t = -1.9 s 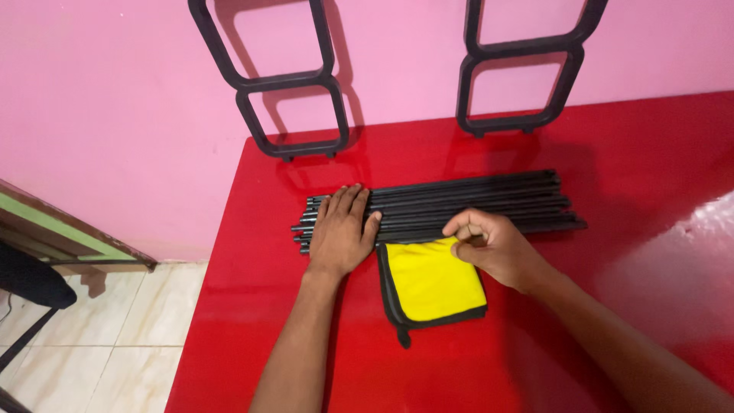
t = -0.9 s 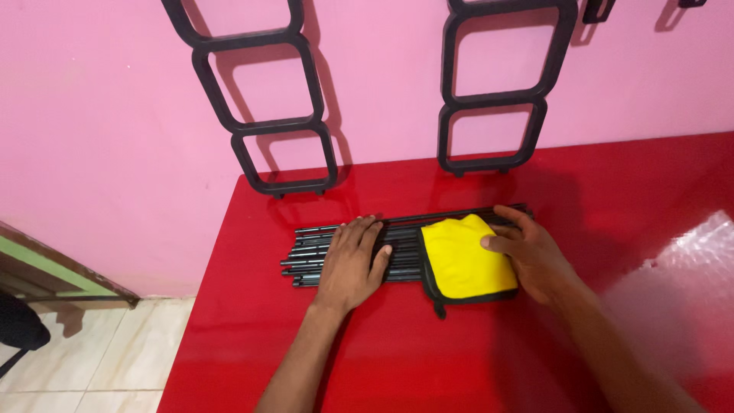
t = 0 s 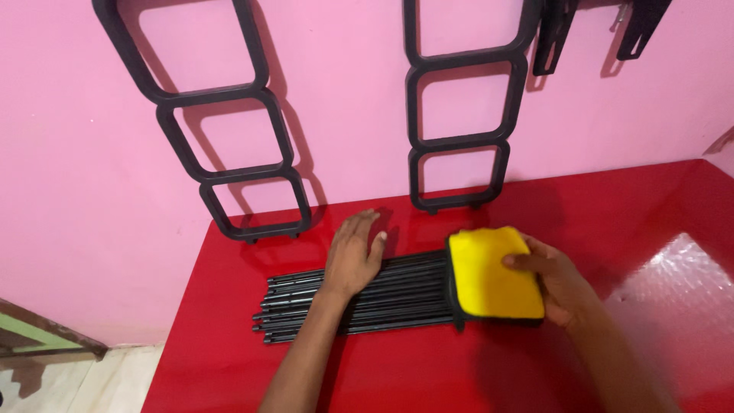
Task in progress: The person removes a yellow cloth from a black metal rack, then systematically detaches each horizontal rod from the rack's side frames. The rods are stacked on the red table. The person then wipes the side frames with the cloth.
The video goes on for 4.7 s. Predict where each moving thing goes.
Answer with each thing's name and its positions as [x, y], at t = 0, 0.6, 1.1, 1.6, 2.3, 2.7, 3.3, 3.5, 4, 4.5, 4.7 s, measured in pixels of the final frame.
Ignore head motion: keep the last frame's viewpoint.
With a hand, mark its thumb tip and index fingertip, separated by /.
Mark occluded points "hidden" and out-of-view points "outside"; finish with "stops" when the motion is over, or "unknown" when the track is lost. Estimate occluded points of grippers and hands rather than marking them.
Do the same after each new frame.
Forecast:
yellow cloth with black trim: [494, 276] [508, 246] [493, 250] [519, 207] [433, 183] [412, 191] [424, 182] [408, 188] [407, 188] [408, 188] [422, 183]
black rack side frame: [468, 62] [464, 60] [461, 70] [422, 104] [419, 113] [416, 109] [416, 105] stops
left hand: [381, 235]/[375, 213] [415, 152]/[395, 130] [410, 161]/[407, 142] [374, 196]/[372, 178] [378, 206]/[371, 187] [373, 203]/[368, 177] [364, 167]/[358, 141] stops
right hand: [506, 260]/[495, 236] [535, 236]/[519, 222] [515, 237]/[502, 220] [541, 209]/[540, 192] [431, 212]/[406, 183] [416, 220]/[385, 190] [425, 212]/[403, 177] [414, 219]/[386, 186] [415, 223]/[386, 187] [417, 221]/[390, 186] [435, 208]/[407, 180]

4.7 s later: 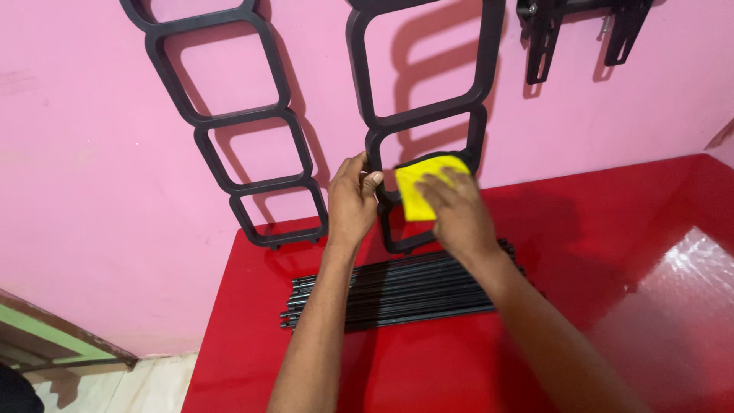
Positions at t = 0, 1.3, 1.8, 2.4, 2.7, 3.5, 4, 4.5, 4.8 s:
yellow cloth with black trim: [434, 186] [401, 172] [405, 175] [455, 151] [415, 163] [435, 151] [419, 161] [433, 154] [403, 163]
right hand: [447, 209]/[419, 184] [393, 171]/[390, 151] [393, 167]/[394, 155] [463, 132]/[459, 124] [418, 142]/[416, 132] [452, 130]/[444, 120] [427, 136]/[421, 128] [443, 136]/[443, 124] [389, 165]/[398, 143]

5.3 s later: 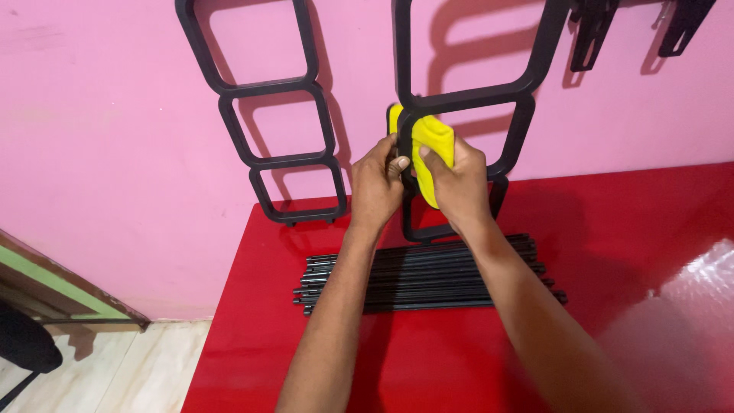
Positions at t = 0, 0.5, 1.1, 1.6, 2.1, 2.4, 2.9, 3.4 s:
yellow cloth with black trim: [429, 153] [440, 182] [460, 176] [453, 178] [449, 180] [473, 174] [467, 175] [472, 173]
black rack side frame: [467, 100] [470, 100] [464, 97] [466, 99] [465, 99] [464, 99] [466, 100] [494, 85]
right hand: [420, 150]/[415, 132] [456, 202]/[426, 175] [466, 200]/[435, 175] [454, 206]/[427, 176] [445, 208]/[421, 179] [472, 196]/[451, 171] [458, 193]/[435, 167] [462, 190]/[441, 158]

